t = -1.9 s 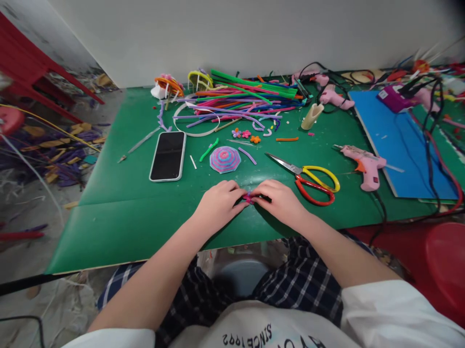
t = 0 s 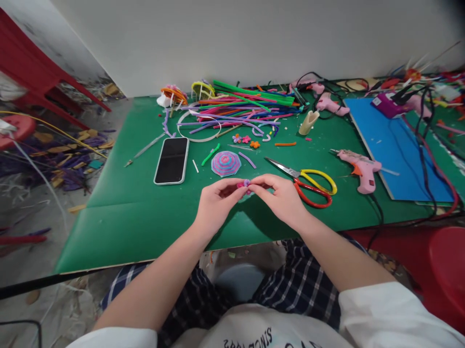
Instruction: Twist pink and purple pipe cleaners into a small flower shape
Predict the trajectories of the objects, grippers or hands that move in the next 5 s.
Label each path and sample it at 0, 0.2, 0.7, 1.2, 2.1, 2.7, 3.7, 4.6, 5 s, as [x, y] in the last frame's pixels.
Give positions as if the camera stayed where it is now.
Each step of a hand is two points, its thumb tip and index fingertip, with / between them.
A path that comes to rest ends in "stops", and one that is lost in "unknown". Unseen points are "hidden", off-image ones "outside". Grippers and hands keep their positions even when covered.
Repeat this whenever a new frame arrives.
small pink and purple pipe cleaner flower: [245, 184] [244, 183] [241, 185] [241, 175] [239, 174] [236, 175] [235, 175] [235, 176] [238, 178]
left hand: [248, 189]/[247, 183] [241, 187]/[240, 184] [230, 197]/[242, 192] [237, 187]/[235, 178] [241, 185]/[239, 169] [237, 184]/[232, 172] [237, 184]/[235, 176] [237, 181]/[235, 176] [239, 183]/[237, 179]
right hand: [251, 188]/[247, 188] [250, 187]/[248, 181] [245, 186]/[246, 188] [250, 181]/[247, 182] [250, 183]/[246, 187] [247, 183]/[242, 187] [245, 182]/[245, 187] [242, 179]/[242, 181] [250, 173]/[245, 175]

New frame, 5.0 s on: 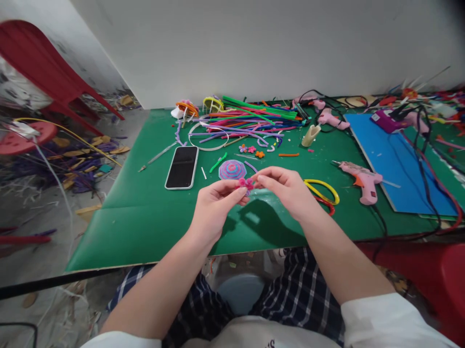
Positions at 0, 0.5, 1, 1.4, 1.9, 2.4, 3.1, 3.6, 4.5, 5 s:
right hand: [257, 180]/[253, 182] [252, 191]/[248, 187] [249, 185]/[248, 185] [246, 189]/[246, 187] [247, 191]/[245, 191] [244, 191]/[244, 191] [248, 185]/[247, 182] stops

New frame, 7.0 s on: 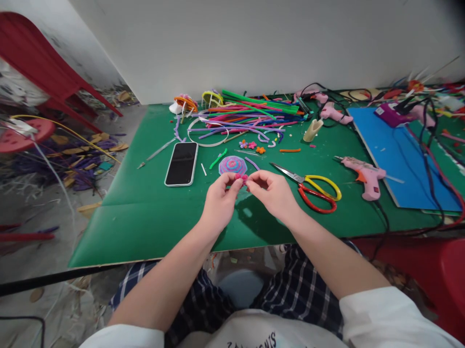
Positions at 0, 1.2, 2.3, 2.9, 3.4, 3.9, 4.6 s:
left hand: [243, 179]/[244, 182] [241, 178]/[237, 173] [243, 183]/[242, 183] [243, 182]/[243, 186] [240, 177]/[242, 180] [244, 181]/[243, 177] [247, 185]/[247, 181]

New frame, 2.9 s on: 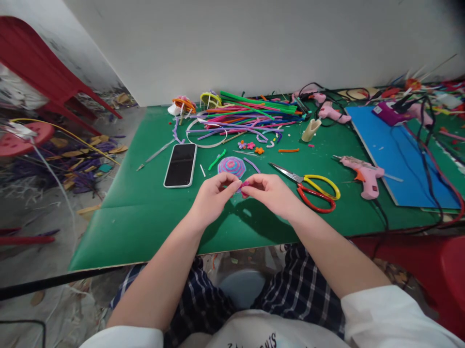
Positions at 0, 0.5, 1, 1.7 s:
right hand: [242, 189]/[241, 191] [243, 187]/[242, 188] [249, 177]/[244, 181] [248, 181]/[244, 180]

